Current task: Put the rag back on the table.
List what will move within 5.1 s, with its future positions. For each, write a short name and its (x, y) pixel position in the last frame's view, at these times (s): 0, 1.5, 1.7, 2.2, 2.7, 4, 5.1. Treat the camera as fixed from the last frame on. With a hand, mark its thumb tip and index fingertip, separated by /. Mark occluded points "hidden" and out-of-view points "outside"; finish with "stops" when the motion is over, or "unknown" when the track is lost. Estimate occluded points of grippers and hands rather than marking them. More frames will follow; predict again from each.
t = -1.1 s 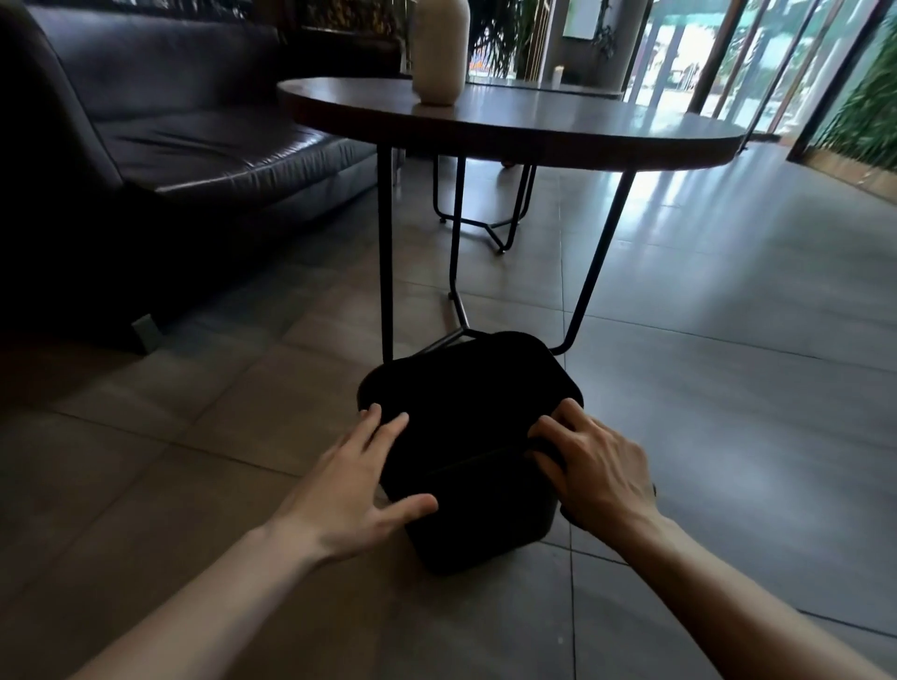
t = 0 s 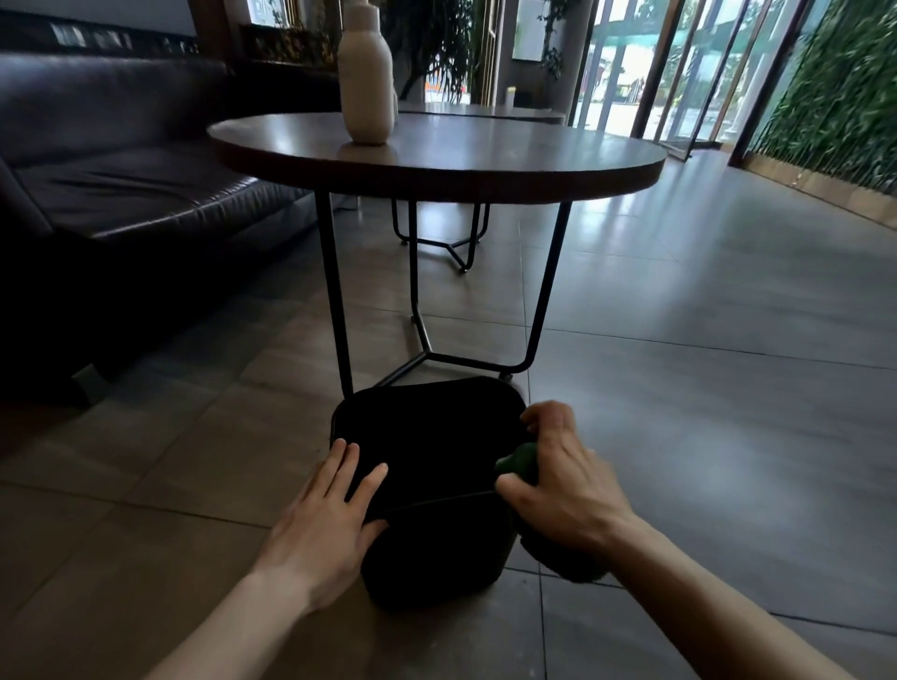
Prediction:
green cloth rag: (540, 505) (441, 466) (435, 425) outside hidden outside (560, 115)
left hand: (390, 512)/(388, 450) (369, 511)/(400, 447) (311, 505)/(373, 416) outside unknown
right hand: (503, 480)/(523, 428) (491, 490)/(465, 445) (499, 454)/(457, 399) unknown

